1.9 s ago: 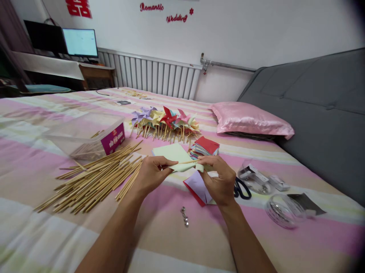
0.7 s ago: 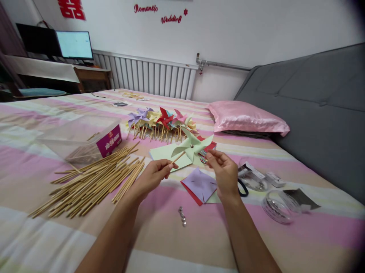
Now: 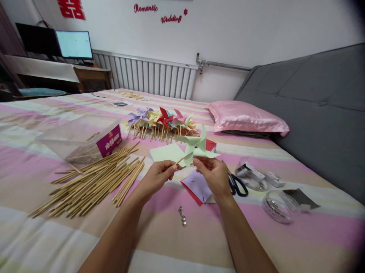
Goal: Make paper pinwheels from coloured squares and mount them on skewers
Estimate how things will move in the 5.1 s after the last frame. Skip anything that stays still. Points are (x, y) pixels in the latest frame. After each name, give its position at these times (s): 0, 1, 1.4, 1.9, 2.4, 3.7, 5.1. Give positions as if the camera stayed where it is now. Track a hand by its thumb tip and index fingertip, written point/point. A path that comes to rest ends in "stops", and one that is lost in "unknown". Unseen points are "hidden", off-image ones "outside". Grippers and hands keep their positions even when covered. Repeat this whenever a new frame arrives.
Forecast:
light green paper pinwheel on skewer: (196, 148) (194, 149) (199, 155) (194, 146) (194, 147) (203, 154) (193, 145)
left hand: (179, 166)/(181, 172) (178, 166)/(180, 172) (180, 171)/(180, 179) (179, 165)/(181, 171) (179, 166)/(181, 172) (182, 172)/(185, 178) (179, 164)/(182, 167)
right hand: (195, 160)/(195, 157) (210, 153)/(214, 151) (215, 155)/(215, 154) (202, 158)/(204, 157) (215, 152)/(224, 145) (204, 156)/(203, 153) (204, 154)/(203, 153)

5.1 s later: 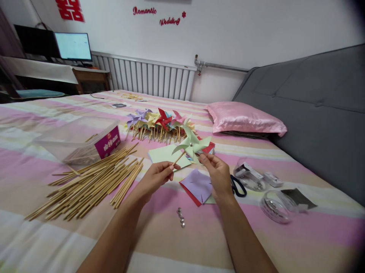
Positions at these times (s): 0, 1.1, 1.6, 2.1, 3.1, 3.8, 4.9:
light green paper pinwheel on skewer: (191, 146) (177, 135) (177, 133) (179, 132) (176, 128) (179, 135) (182, 134)
right hand: (202, 155)/(201, 154) (174, 178)/(172, 178) (178, 177)/(175, 177) (177, 175)/(175, 174) (174, 175)/(173, 175) (174, 176)/(175, 177) (178, 175)/(173, 176)

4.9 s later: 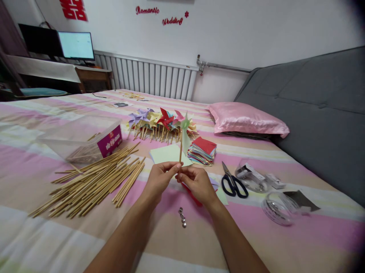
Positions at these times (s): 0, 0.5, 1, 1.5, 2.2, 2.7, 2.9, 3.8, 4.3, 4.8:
light green paper pinwheel on skewer: (184, 134) (181, 129) (180, 134) (182, 134) (186, 133) (189, 134) (191, 134) (176, 112) (176, 118) (174, 121)
left hand: (183, 165)/(184, 165) (184, 166)/(181, 166) (183, 166)/(182, 165) (184, 166)/(183, 166) (184, 166)/(183, 166) (184, 166)/(183, 166) (183, 167)/(182, 166) (171, 171)/(174, 170) stops
right hand: (180, 175)/(175, 176) (177, 176)/(177, 173) (179, 176)/(179, 173) (180, 175)/(177, 174) (178, 173)/(177, 175) (176, 172)/(176, 175) (176, 171)/(176, 175) (175, 137)/(175, 140) (173, 137)/(176, 137) (171, 138)/(175, 139)

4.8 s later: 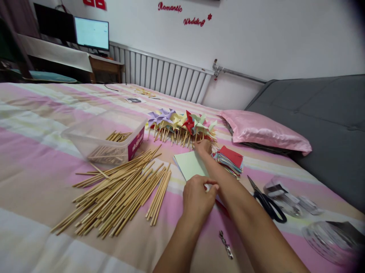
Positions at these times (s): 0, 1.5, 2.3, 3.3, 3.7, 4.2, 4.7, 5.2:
light green paper pinwheel on skewer: (200, 124) (209, 124) stops
purple paper square with slits: hidden (214, 197) (218, 165) (208, 185) (213, 191) (212, 193) (205, 181) (195, 167)
left hand: (215, 186)/(217, 183) (230, 196)/(225, 195) (239, 185)/(229, 186) (239, 185)/(232, 187) (238, 179)/(239, 196) (258, 199)/(247, 197) (239, 183)/(230, 183) (223, 173)/(216, 168)
right hand: (195, 142)/(198, 143) (248, 202)/(246, 185) (270, 177)/(262, 171) (270, 185)/(258, 165) (257, 183)/(245, 180) (256, 183)/(243, 185) (264, 173)/(255, 168) (251, 200)/(238, 182)

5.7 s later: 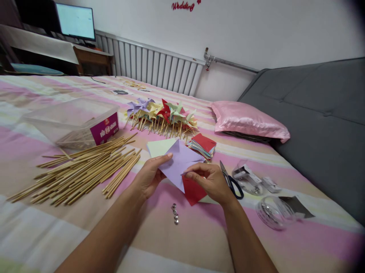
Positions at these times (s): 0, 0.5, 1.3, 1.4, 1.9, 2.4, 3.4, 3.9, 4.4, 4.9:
purple paper square with slits: (181, 163) (184, 167) (182, 170) stops
left hand: (173, 155)/(176, 157) (181, 168)/(181, 170) (183, 172)/(181, 173) (183, 171)/(181, 173) (184, 169)/(183, 174) (185, 173)/(185, 170) (185, 169)/(184, 169) (186, 168)/(184, 168) (184, 168)/(182, 170) (182, 165)/(182, 169)
right hand: (187, 174)/(184, 174) (190, 170)/(190, 175) (188, 170)/(190, 176) (187, 170)/(190, 176) (187, 170)/(189, 176) (186, 169)/(189, 170) (190, 165)/(197, 151) (190, 165)/(196, 153) stops

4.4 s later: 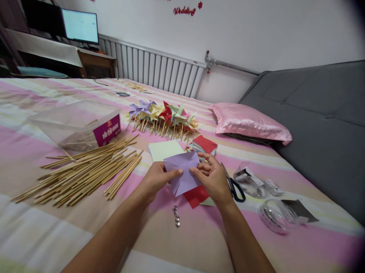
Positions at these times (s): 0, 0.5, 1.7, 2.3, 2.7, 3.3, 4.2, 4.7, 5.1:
purple paper square with slits: (183, 172) (182, 172) (179, 169) (174, 160) (174, 160) (178, 160) stops
left hand: (186, 170)/(184, 172) (184, 166)/(183, 170) (181, 168)/(180, 165) (173, 160)/(172, 156) (177, 161)/(176, 161) (181, 163)/(180, 163) (186, 165)/(183, 165) (187, 166)/(184, 163) (183, 163)/(181, 160)
right hand: (191, 168)/(197, 155) (191, 168)/(197, 156) (193, 167)/(197, 149) (186, 176)/(181, 169) (184, 172)/(183, 173) (185, 166)/(187, 171) (188, 164)/(192, 172) (188, 165)/(192, 173) (187, 166)/(199, 158)

